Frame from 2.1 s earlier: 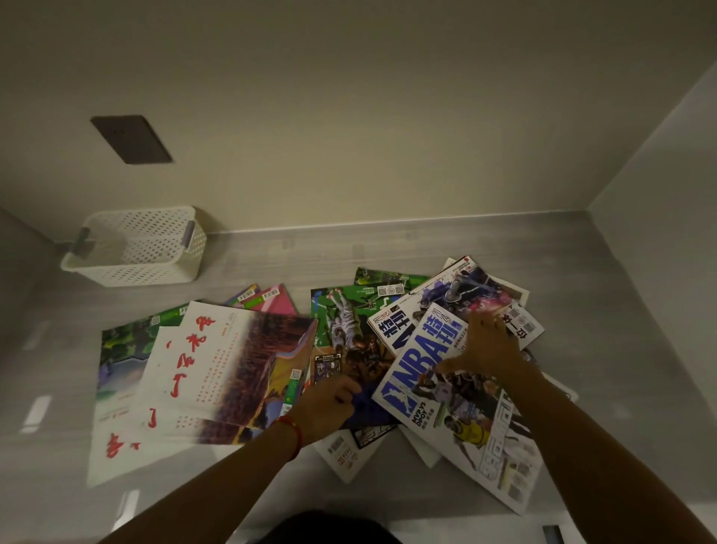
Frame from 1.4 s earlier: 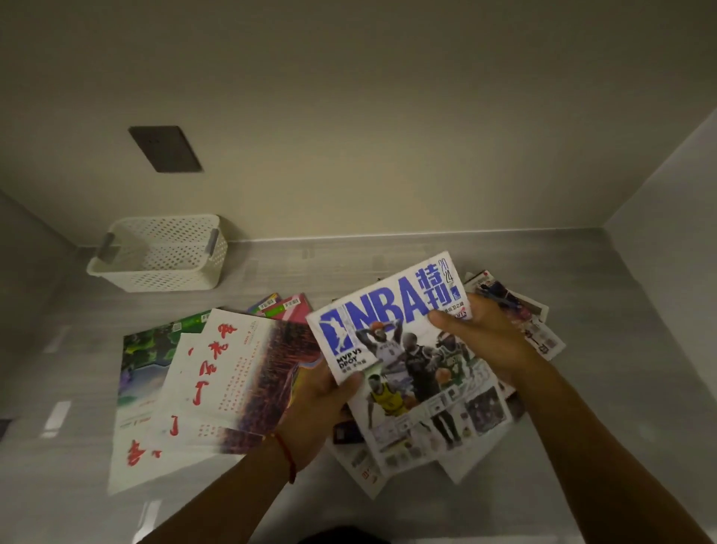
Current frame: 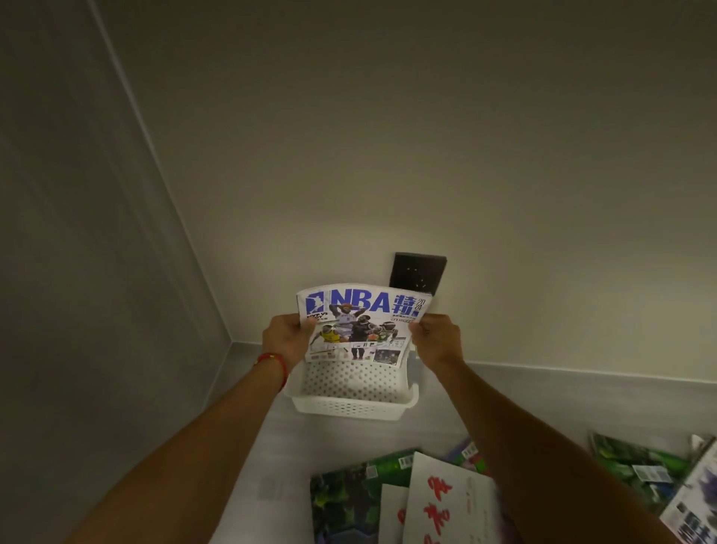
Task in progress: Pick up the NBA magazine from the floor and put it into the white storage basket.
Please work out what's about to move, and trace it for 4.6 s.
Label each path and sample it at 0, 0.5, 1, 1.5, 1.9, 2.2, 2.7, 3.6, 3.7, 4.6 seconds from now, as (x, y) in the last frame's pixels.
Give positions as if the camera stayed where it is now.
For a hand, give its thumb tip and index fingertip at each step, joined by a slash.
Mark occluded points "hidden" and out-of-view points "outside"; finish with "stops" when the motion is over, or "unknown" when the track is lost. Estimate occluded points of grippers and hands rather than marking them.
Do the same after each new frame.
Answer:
white NBA magazine with several players: (360, 326) (358, 313) (352, 313) (352, 313) (352, 313) (352, 313) (352, 313) hidden hidden hidden
white NBA magazine with large 3: (697, 502) (697, 502) (697, 502) outside outside outside outside (365, 317) (358, 309) (355, 314)
left hand: (315, 317)/(314, 323) (338, 358)/(332, 328) outside outside outside outside outside (317, 331)/(318, 325) (309, 319)/(313, 315) (320, 345)/(302, 321)
right hand: (411, 323)/(410, 328) (444, 378)/(435, 364) outside outside/(656, 489) outside outside outside (446, 334)/(441, 339) (430, 316)/(425, 320) (409, 347)/(410, 331)

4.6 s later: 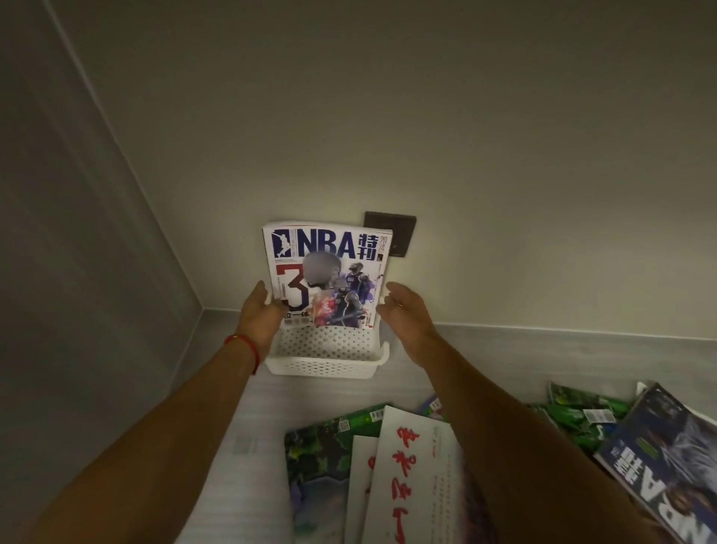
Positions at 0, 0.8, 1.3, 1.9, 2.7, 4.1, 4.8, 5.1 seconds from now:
white NBA magazine with large 3: (327, 277) (310, 275) (310, 275) (310, 275) (310, 275) hidden hidden hidden
dark blue NBA magazine with Wolves player: (667, 462) (698, 479) outside outside (453, 398) (328, 282) (311, 277) (311, 277)
NBA magazine with green court cover: (614, 511) (614, 511) (614, 511) (614, 511) (614, 511) (614, 511) (614, 511) (594, 498)
left hand: (290, 306)/(272, 283) (565, 505)/(597, 507) (624, 514)/(647, 504) outside (413, 397)/(412, 378) (283, 306)/(283, 284) (518, 526)/(527, 491) outside/(553, 499)
right hand: (379, 306)/(379, 290) (706, 516)/outside outside outside (534, 383)/(523, 366) (383, 288)/(381, 286) (631, 502)/(622, 490) (647, 521)/(673, 513)

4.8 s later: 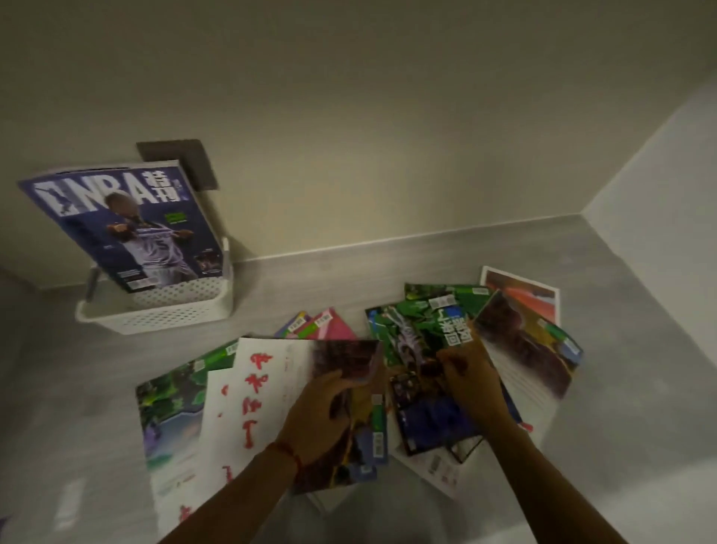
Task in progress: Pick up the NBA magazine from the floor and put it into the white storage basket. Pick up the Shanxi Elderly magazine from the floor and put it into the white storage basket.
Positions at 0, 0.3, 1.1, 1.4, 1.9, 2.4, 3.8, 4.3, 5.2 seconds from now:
NBA magazine with green court cover: (435, 370) (439, 370) (498, 335) (429, 321) (241, 308) (97, 226) (127, 212) stops
Shanxi Elderly magazine with autumn forest cover: (297, 412) (297, 412) (297, 412) (297, 412) (297, 412) (297, 412) (309, 411) (318, 430) (114, 239)
left hand: (345, 407)/(356, 378) (378, 425)/(393, 379) (477, 318)/(478, 266) (390, 290)/(387, 286) (172, 314)/(182, 305) (25, 255)/(35, 259) (240, 445)/(229, 410) (245, 458)/(221, 424) (33, 281)/(43, 272)
right hand: (446, 364)/(441, 357) (465, 376)/(491, 364) (504, 313)/(487, 297) (493, 236)/(509, 194) (302, 282)/(296, 281) (164, 203)/(182, 211) (310, 411)/(323, 342) (327, 386)/(330, 369) (202, 234)/(209, 238)

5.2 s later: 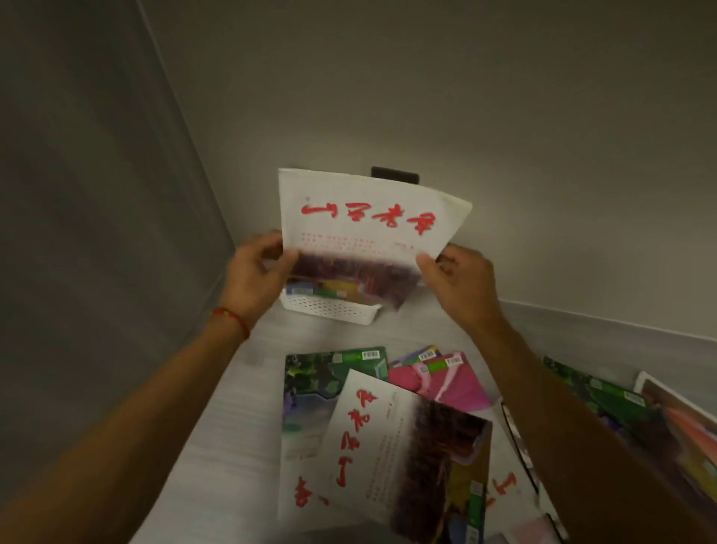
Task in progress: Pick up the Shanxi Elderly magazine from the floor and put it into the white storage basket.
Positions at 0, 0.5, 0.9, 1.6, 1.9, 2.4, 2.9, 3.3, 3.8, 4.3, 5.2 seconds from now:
Shanxi Elderly magazine with autumn forest cover: (364, 241) (330, 236) (333, 237) (319, 309) (319, 309) (319, 309) (319, 309) (319, 309) (318, 308) (323, 242) (335, 241)
Shanxi Elderly magazine with autumn forest cover: (661, 471) (661, 471) (661, 471) (661, 471) (663, 512) (673, 516) (646, 468) (437, 438) (397, 446) stops
left hand: (293, 252)/(298, 248) (285, 241)/(289, 245) (293, 255)/(294, 242) (438, 441)/(458, 417) (480, 492)/(489, 465) (481, 471)/(474, 441) (515, 500)/(528, 457) (388, 423)/(393, 421) (289, 353)/(274, 334) (288, 233)/(289, 234) (312, 315)/(321, 305)
right hand: (421, 256)/(421, 260) (384, 233)/(388, 237) (380, 269)/(384, 246) (602, 487)/(593, 457) (613, 494)/(589, 437) (613, 508)/(589, 450) (639, 419)/(628, 403) (481, 396)/(476, 385) (364, 348)/(369, 307) (382, 234)/(385, 238) (417, 330)/(411, 324)

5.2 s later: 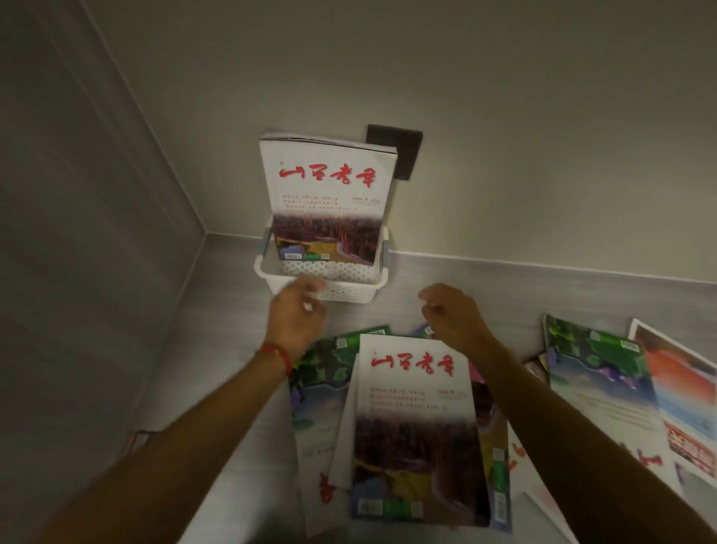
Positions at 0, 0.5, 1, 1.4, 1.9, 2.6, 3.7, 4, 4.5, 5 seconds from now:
Shanxi Elderly magazine with autumn forest cover: (417, 426) (420, 428) (412, 359) (334, 203) (327, 218) (331, 189) (331, 189) (331, 189) (331, 189) hidden
Shanxi Elderly magazine with autumn forest cover: (346, 432) (346, 432) (346, 432) (346, 432) (346, 432) (429, 448) (416, 332) (345, 210) (329, 223) (332, 207)
left hand: (313, 304)/(322, 291) (375, 410)/(366, 396) (351, 350)/(354, 335) (262, 200)/(266, 203) (278, 218)/(279, 213) (348, 416)/(358, 395) (344, 348)/(346, 334) (267, 219)/(271, 228) (282, 221)/(281, 224) (300, 255)/(297, 235)
right hand: (427, 306)/(418, 300) (452, 404)/(463, 389) (465, 346)/(459, 341) (396, 199)/(397, 200) (390, 216)/(385, 225) (412, 421)/(429, 363) (467, 321)/(459, 308) (412, 211)/(413, 213) (386, 207)/(387, 216) (441, 291)/(433, 281)

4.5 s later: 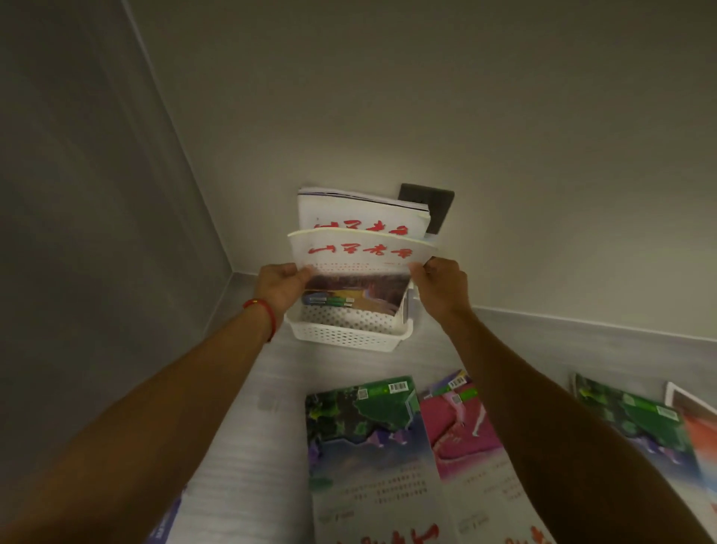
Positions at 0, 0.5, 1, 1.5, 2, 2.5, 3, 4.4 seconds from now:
Shanxi Elderly magazine with autumn forest cover: (358, 274) (362, 258) (366, 266) (366, 266) (366, 266) (366, 266) hidden hidden
Shanxi Elderly magazine with lotus cover: (648, 443) (648, 443) (648, 443) (688, 486) outside (572, 430) (398, 284) (359, 260)
Shanxi Elderly magazine with lotus cover: (375, 471) (375, 471) (375, 471) (375, 471) (375, 471) (375, 471) (375, 471) (377, 488)
left hand: (313, 270)/(311, 271) (328, 304)/(326, 284) (511, 520)/(519, 472) (533, 512)/(539, 466) outside (543, 401)/(550, 394) (345, 279)/(337, 277) (341, 463)/(344, 437)
right hand: (416, 261)/(415, 269) (470, 348)/(461, 336) (661, 524)/(707, 531) outside outside (679, 433)/(653, 422) (485, 290)/(479, 299) (414, 476)/(437, 452)

